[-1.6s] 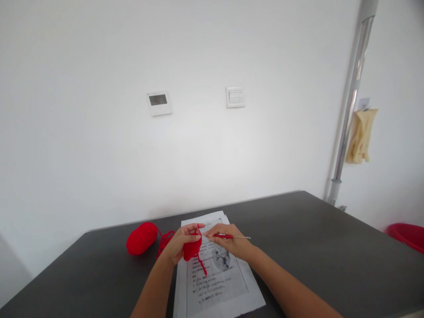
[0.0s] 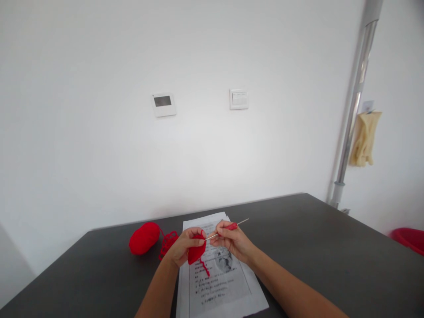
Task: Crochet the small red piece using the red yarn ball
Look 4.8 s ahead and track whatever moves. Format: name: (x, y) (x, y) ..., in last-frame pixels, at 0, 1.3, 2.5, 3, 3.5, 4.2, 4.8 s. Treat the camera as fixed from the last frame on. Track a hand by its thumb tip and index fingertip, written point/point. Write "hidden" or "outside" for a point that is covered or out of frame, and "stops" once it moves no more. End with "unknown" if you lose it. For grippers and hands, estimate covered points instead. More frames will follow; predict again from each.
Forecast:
small red crocheted piece: (197, 250) (202, 245) (205, 246) stops
crochet hook with red handle: (230, 228) (230, 241) (232, 233) (231, 233) (230, 234) (232, 230) (235, 227)
left hand: (204, 242)/(203, 238) (212, 234)/(212, 228) (213, 235)/(213, 219) (214, 235)/(210, 212) (215, 232)/(211, 214) (211, 231)/(209, 217) (210, 232)/(210, 218)
right hand: (217, 229)/(219, 233) (214, 237)/(209, 238) (217, 230)/(214, 230) (215, 232)/(212, 232) (215, 233)/(212, 233) (216, 229)/(213, 229) (219, 227)/(218, 230)

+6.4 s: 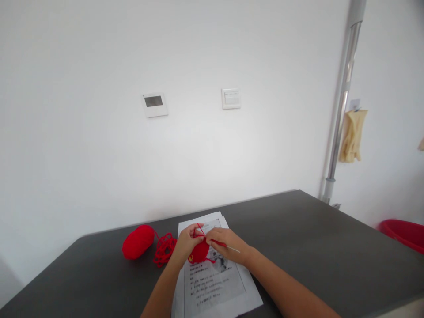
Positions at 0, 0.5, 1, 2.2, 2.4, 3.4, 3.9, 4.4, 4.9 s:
small red crocheted piece: (199, 251) (200, 250) (200, 250) (202, 250) (201, 249) (215, 240) (215, 248) (207, 204) (207, 206)
crochet hook with red handle: (221, 244) (221, 243) (221, 247) (222, 247) (222, 247) (227, 230) (226, 228) (219, 186) (217, 187)
left hand: (205, 238)/(205, 226) (204, 237)/(204, 226) (204, 236)/(204, 224) (206, 234)/(205, 220) (206, 235)/(205, 221) (181, 223)/(180, 219) (206, 217)/(210, 218) (194, 183)/(201, 183) (182, 181)/(188, 173)
right hand: (209, 242)/(207, 247) (209, 242)/(206, 246) (208, 243)/(206, 247) (210, 242)/(203, 243) (209, 242)/(203, 243) (215, 228)/(214, 232) (212, 231)/(212, 235) (206, 190)/(204, 192) (204, 192)/(202, 195)

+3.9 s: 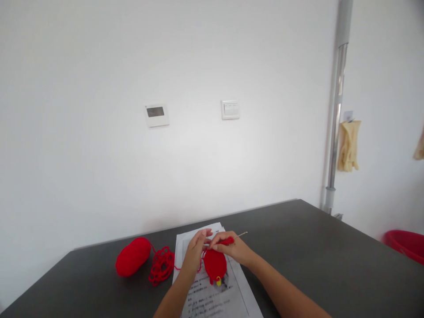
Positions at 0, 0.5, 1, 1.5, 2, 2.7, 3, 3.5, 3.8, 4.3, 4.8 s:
small red crocheted piece: (215, 264) (208, 216) (207, 218) (208, 215) (216, 204) (212, 208) (209, 210) (211, 208) (206, 204) (210, 208) (216, 209)
crochet hook with red handle: (227, 241) (220, 197) (218, 197) (222, 195) (228, 187) (226, 190) (225, 193) (227, 190) (227, 194) (227, 192) (229, 190)
left hand: (206, 229)/(210, 230) (194, 193)/(201, 193) (182, 190)/(188, 183) (188, 191)/(190, 181) (202, 202)/(207, 196) (198, 201)/(204, 201) (200, 202)/(202, 205) (199, 199)/(201, 207) (198, 197)/(200, 202) (193, 197)/(196, 201) (185, 195)/(185, 192)
right hand: (213, 245)/(212, 248) (206, 201)/(204, 203) (205, 203)/(202, 206) (207, 201)/(204, 204) (218, 189)/(216, 190) (213, 193)/(210, 196) (210, 196)/(207, 198) (213, 192)/(210, 195) (211, 193)/(208, 194) (212, 194)/(210, 197) (216, 195)/(214, 197)

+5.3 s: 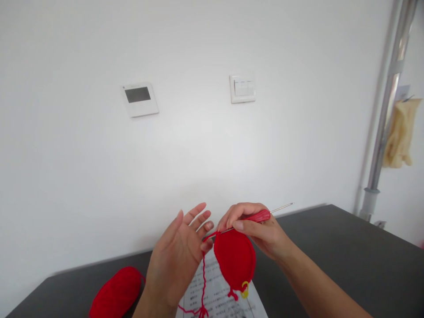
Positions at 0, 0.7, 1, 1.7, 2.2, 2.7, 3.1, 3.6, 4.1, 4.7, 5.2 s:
small red crocheted piece: (235, 259) (226, 251) (231, 243) (219, 242) (207, 259) (196, 248) (200, 249) (201, 246) (202, 243) (203, 251) (197, 271)
crochet hook with red handle: (256, 218) (255, 220) (260, 215) (259, 235) (254, 252) (241, 271) (238, 269) (235, 256) (247, 241) (249, 238) (257, 219)
left hand: (188, 210)/(204, 203) (191, 230)/(184, 208) (199, 224)/(209, 231) (210, 226)/(208, 208) (203, 221)/(202, 226) (198, 217)/(195, 219) (198, 217)/(197, 225) (201, 222)/(202, 215) (200, 223)/(203, 220) (204, 226)/(203, 222) (206, 240)/(205, 225)
right hand: (234, 224)/(229, 229) (228, 222)/(224, 228) (233, 214)/(230, 218) (228, 225)/(220, 229) (220, 243)/(208, 247) (214, 248)/(202, 242) (212, 246)/(200, 240) (213, 243)/(202, 239) (218, 236)/(207, 238) (221, 237)/(210, 239) (231, 226)/(224, 231)

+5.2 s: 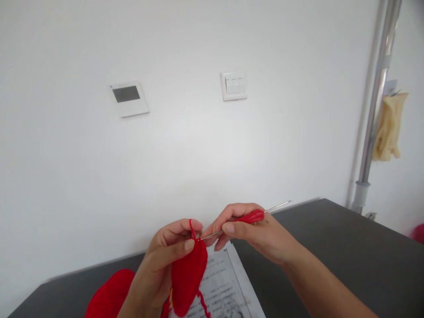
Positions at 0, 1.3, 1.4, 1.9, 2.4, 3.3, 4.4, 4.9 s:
small red crocheted piece: (188, 274) (182, 276) (182, 278) (189, 271) (189, 277) (197, 284) (194, 253) (186, 275)
crochet hook with red handle: (247, 219) (258, 277) (255, 289) (251, 266) (257, 286) (256, 278) (221, 295) (226, 309)
left hand: (198, 241)/(197, 227) (193, 247)/(191, 243) (193, 249)/(191, 242) (193, 243)/(195, 227) (201, 248)/(201, 225) (205, 247)/(199, 225) (189, 224)/(193, 212) (182, 231)/(184, 237)
right hand: (221, 227)/(214, 233) (211, 277)/(198, 274) (208, 284)/(197, 277) (212, 268)/(201, 271) (212, 270)/(203, 268) (210, 267)/(201, 261) (194, 272)/(190, 267) (188, 298)/(185, 288)

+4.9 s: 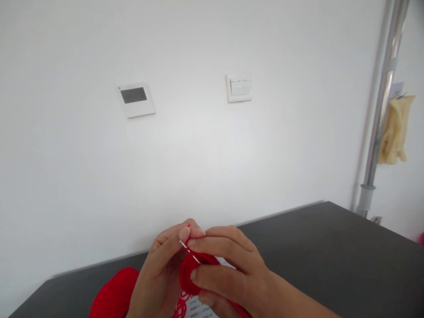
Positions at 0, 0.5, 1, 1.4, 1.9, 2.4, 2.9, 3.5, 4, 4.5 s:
small red crocheted piece: (194, 272) (191, 277) (186, 280) (174, 283) (176, 286) (183, 290) (186, 292) (201, 298) (200, 300) hidden
crochet hook with red handle: (235, 306) (251, 284) (259, 274) (259, 264) (258, 252) (263, 252) (274, 252) (273, 266) (279, 290) (246, 247)
left hand: (189, 229)/(192, 235) (191, 225)/(195, 230) (206, 253)/(202, 227) (198, 253)/(198, 228) (196, 255)/(196, 237) (205, 267)/(205, 257) (207, 281)/(212, 270) outside outside unknown
right hand: (198, 294)/(194, 284) (210, 274)/(193, 266) (218, 270)/(199, 268) (216, 267)/(200, 268) (216, 262)/(203, 261) (229, 275)/(214, 274) (245, 281)/(232, 289) (252, 312)/outside outside (239, 275)/(227, 281)

